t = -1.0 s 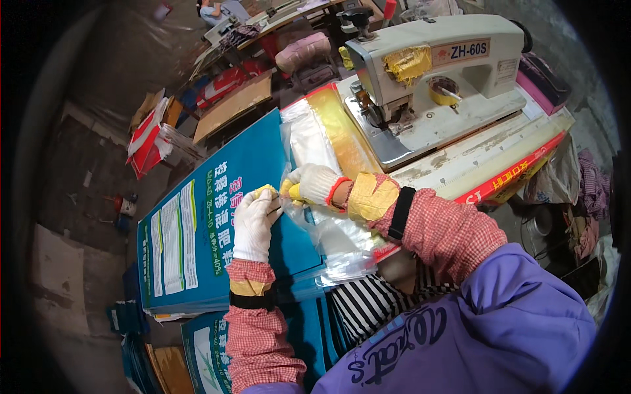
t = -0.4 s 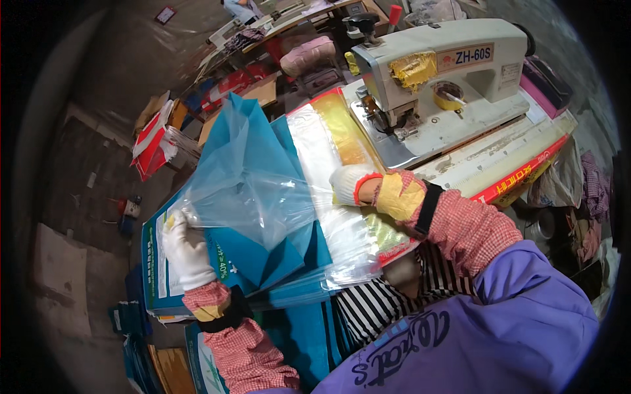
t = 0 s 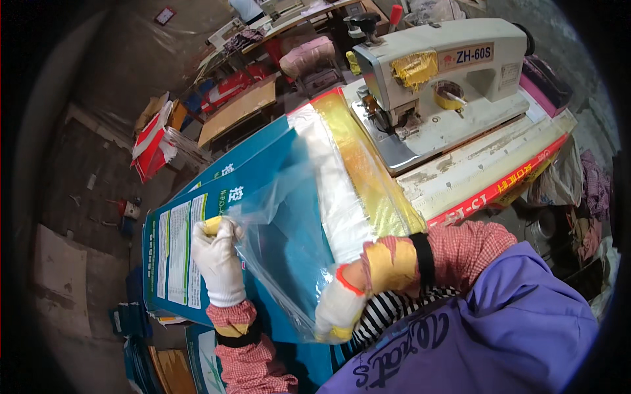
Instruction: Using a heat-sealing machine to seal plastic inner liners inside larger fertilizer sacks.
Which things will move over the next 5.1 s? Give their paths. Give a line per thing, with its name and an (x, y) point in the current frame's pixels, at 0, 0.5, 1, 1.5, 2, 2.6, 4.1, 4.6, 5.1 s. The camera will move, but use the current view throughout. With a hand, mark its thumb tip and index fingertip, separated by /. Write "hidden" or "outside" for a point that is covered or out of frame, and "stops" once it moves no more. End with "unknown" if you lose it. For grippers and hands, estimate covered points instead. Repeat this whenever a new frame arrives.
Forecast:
teal fertilizer sack with clear plastic liner: (246, 236) (241, 247) (262, 268) (278, 242) (269, 206) (318, 236) (388, 246) (389, 237) (345, 193)
left hand: (225, 220)/(224, 223) (245, 292)/(239, 286) (300, 236)/(297, 213) (288, 176)/(290, 172) (280, 45)/(276, 43) (298, 49)/(298, 47) (358, 118)/(365, 110) (360, 131)/(359, 130) (334, 88)/(333, 85)
right hand: (342, 339)/(333, 341) (276, 167)/(270, 178) (247, 206)/(251, 195) (256, 278)/(247, 249) (303, 288)/(301, 284) (412, 192)/(419, 172) (467, 238)/(461, 226) (468, 243)/(460, 234) (395, 153)/(391, 153)

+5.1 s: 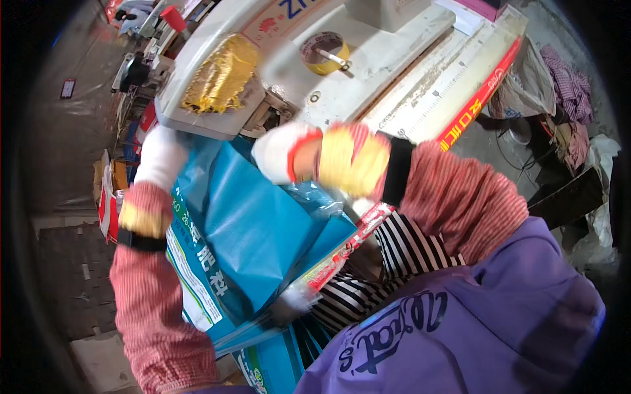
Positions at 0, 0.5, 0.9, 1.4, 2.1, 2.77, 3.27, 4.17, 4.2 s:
teal fertilizer sack with clear plastic liner: (246, 236) (232, 270) (214, 242) (223, 222) (213, 247) (230, 257) (211, 231) (208, 205) (208, 216)
left hand: (186, 132)/(184, 128) (334, 244)/(340, 229) (156, 237)/(149, 241) (272, 281)/(268, 271) (340, 362)/(327, 356) (360, 347)/(351, 344) (217, 347)/(205, 342) (328, 308)/(286, 301) (326, 331)/(280, 324)
right hand: (282, 163)/(281, 160) (294, 156)/(284, 150) (273, 165)/(272, 170) (281, 155)/(277, 159) (283, 234)/(289, 226) (285, 192)/(286, 185) (290, 229)/(283, 234) (309, 168)/(301, 182) (306, 166)/(299, 180)

